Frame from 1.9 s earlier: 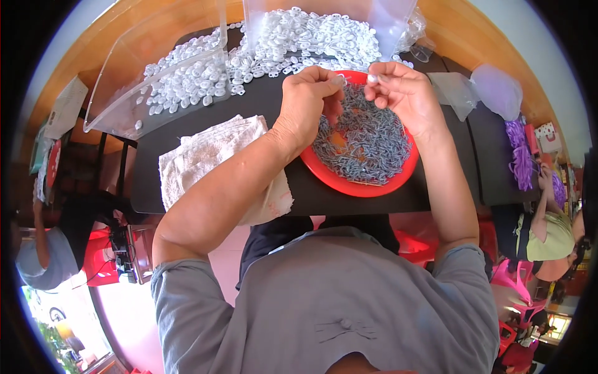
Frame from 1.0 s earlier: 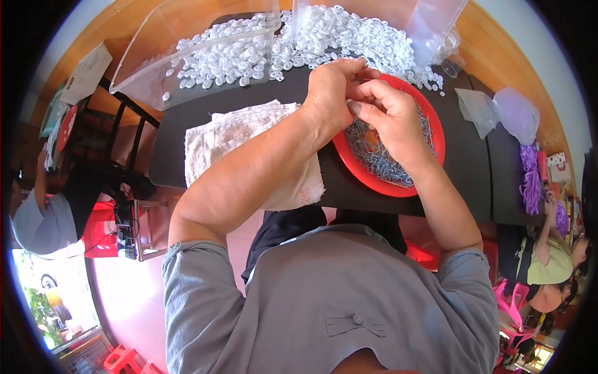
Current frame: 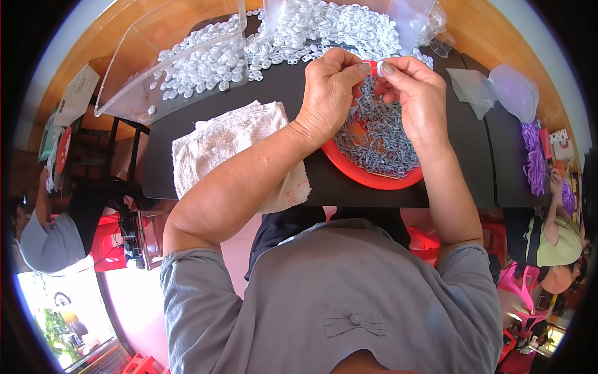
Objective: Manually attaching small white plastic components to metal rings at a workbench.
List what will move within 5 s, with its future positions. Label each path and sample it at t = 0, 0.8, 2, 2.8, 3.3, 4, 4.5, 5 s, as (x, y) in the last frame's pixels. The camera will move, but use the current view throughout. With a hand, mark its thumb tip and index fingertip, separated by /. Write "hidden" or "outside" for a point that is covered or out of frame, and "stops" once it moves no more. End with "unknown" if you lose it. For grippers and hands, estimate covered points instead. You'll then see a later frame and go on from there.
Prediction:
white slotted plastic piece: hidden hidden hidden hidden hidden (353, 78) (356, 142) (356, 142)
left hand: (366, 66)/(362, 73) (385, 81)/(380, 68) outside (300, 116)/(300, 92) (309, 88)/(302, 83) (349, 68)/(356, 71) (367, 80)/(369, 89) (365, 84)/(365, 89)
right hand: (387, 65)/(380, 64) (393, 68)/(384, 72) (376, 108)/(382, 95) (355, 132)/(350, 111) (373, 89)/(371, 88) (379, 85)/(374, 82) (383, 89)/(367, 67) (378, 88)/(370, 79)

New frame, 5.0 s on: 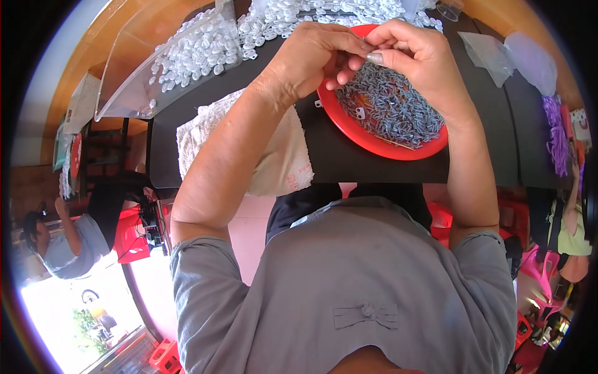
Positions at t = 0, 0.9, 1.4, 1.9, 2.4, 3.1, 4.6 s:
white slotted plastic piece: (360, 113) hidden hidden (379, 54) (381, 49) (377, 50) (376, 40)
small metal ring: (367, 54) (376, 41) (382, 38) (377, 41) (377, 42) (374, 41) (377, 36)
left hand: (364, 49)/(365, 54) (356, 108)/(364, 108) (375, 66)/(370, 69) (374, 45)/(376, 52) (370, 56)/(369, 42) (375, 45)/(372, 49) (373, 39)/(370, 48)
right hand: (379, 52)/(368, 43) (384, 42)/(385, 42) (393, 40)/(390, 39) (386, 39)/(380, 38) (390, 37)/(383, 36) (382, 40)/(380, 35) (384, 33)/(381, 37)

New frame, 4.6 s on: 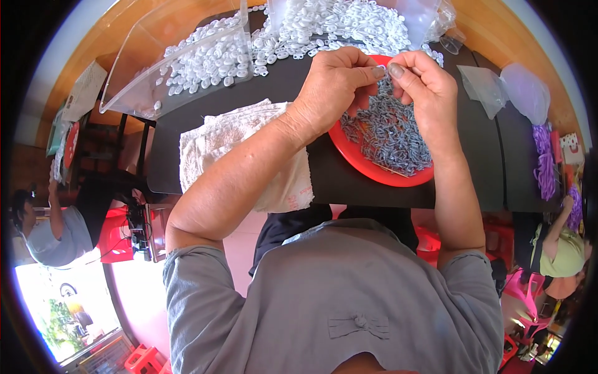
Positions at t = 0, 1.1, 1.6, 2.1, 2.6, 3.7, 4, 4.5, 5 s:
white slotted plastic piece: (385, 72) (378, 71) (380, 71) (382, 71) (383, 86) (383, 84) (376, 75) stops
white oval plastic cap: hidden hidden hidden hidden hidden (363, 37) (387, 38) (401, 71) (393, 73)
left hand: (382, 71)/(378, 79) (375, 72)/(372, 78) (370, 62)/(369, 68) (383, 72)/(379, 76) (381, 91)/(375, 92) (381, 86)/(377, 87) (375, 76)/(373, 80) stops
right hand: (393, 66)/(389, 69) (388, 68)/(388, 70) (379, 63)/(376, 65) (417, 55)/(422, 54) (365, 36)/(366, 33) (366, 42)/(365, 33) (391, 38)/(387, 41) (407, 64)/(401, 69) (397, 68)/(394, 71)

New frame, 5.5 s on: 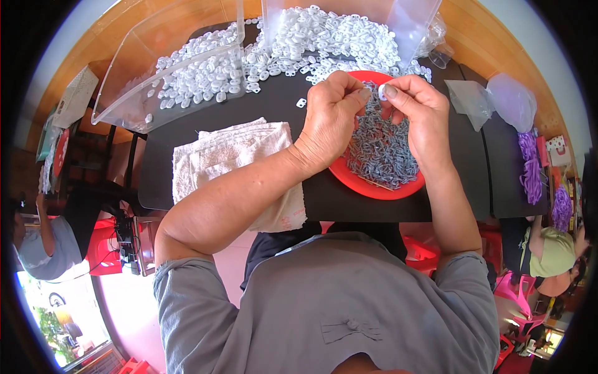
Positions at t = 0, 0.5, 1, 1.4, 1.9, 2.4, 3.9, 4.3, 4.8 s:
white oval plastic cap: (383, 92) (384, 91) (377, 91) (375, 92) (379, 96) (375, 96) (433, 107) (436, 104) (441, 100)
left hand: (368, 91)/(365, 97) (367, 92)/(363, 96) (369, 91)/(367, 97) (366, 89)/(365, 97) (370, 99)/(367, 104) (368, 97)/(364, 104) (374, 94)/(367, 99) (371, 102)/(367, 103) (373, 107)/(368, 106)
right hand: (388, 88)/(384, 91) (388, 87)/(383, 89) (384, 86)/(377, 91) (382, 89)/(377, 94) (386, 92)/(382, 98) (382, 90)/(376, 99) (433, 103)/(440, 105) (433, 107)/(440, 111) (432, 109)/(439, 109)

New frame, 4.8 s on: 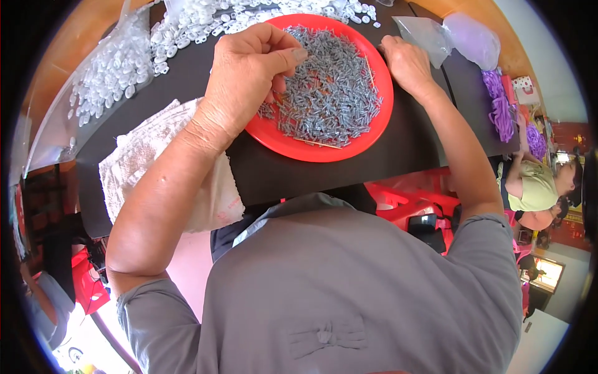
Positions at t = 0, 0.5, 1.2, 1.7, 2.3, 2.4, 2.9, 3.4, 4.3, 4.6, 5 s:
white oval plastic cap: (391, 39) (397, 33) (332, 71) (297, 23) hidden hidden hidden hidden hidden hidden hidden
small metal ring: hidden hidden hidden hidden hidden hidden hidden hidden (297, 67) (300, 60) (304, 49)
left hand: (302, 54)/(297, 54) (304, 58)/(299, 56) (338, 93)/(326, 69) (296, 19)/(273, 15) (210, 32)/(203, 27) (215, 43)/(206, 36) (218, 70)/(212, 61) (226, 62)/(223, 54) (226, 67)/(225, 57) (221, 69)/(218, 61) (255, 36)/(256, 33)
right hand: (381, 50)/(389, 49) (400, 30)/(402, 42) (344, 64)/(338, 79) (324, 33)/(317, 55) (340, 28)/(343, 30) (344, 27)/(347, 30) (315, 10)/(320, 6) (274, 34)/(280, 24) (307, 64)/(308, 59) (311, 59)/(314, 56) (313, 52)/(316, 52)

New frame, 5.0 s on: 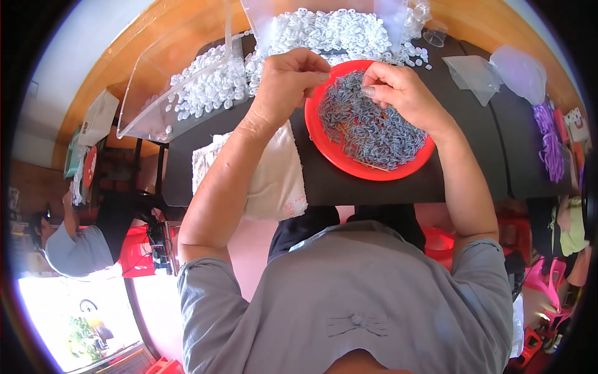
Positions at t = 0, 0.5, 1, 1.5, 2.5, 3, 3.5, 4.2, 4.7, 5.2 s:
white slotted plastic piece: hidden (373, 81) (360, 89) (361, 89) (364, 91) (367, 118) (367, 118) (367, 98) (367, 84) (359, 76)
small metal ring: (363, 89) (374, 76) (365, 81) (365, 81) (370, 84) (367, 87) (361, 79) (366, 74) stops
left hand: (325, 76)/(326, 74) (362, 76)/(365, 80) (356, 79)/(356, 89) (360, 84)/(360, 89) (360, 84)/(364, 88) (358, 82)/(362, 91) (354, 80)/(357, 89) (370, 119)/(366, 114) (361, 75)/(363, 88) (361, 73)/(364, 79)
right hand: (369, 91)/(371, 91) (378, 76)/(382, 79) (373, 80)/(377, 83) (370, 81)/(372, 87) (378, 85)/(376, 83) (378, 86)/(375, 80) (370, 81)/(368, 79) (374, 74)/(376, 74) (373, 72)/(375, 72) (369, 69)/(367, 70)

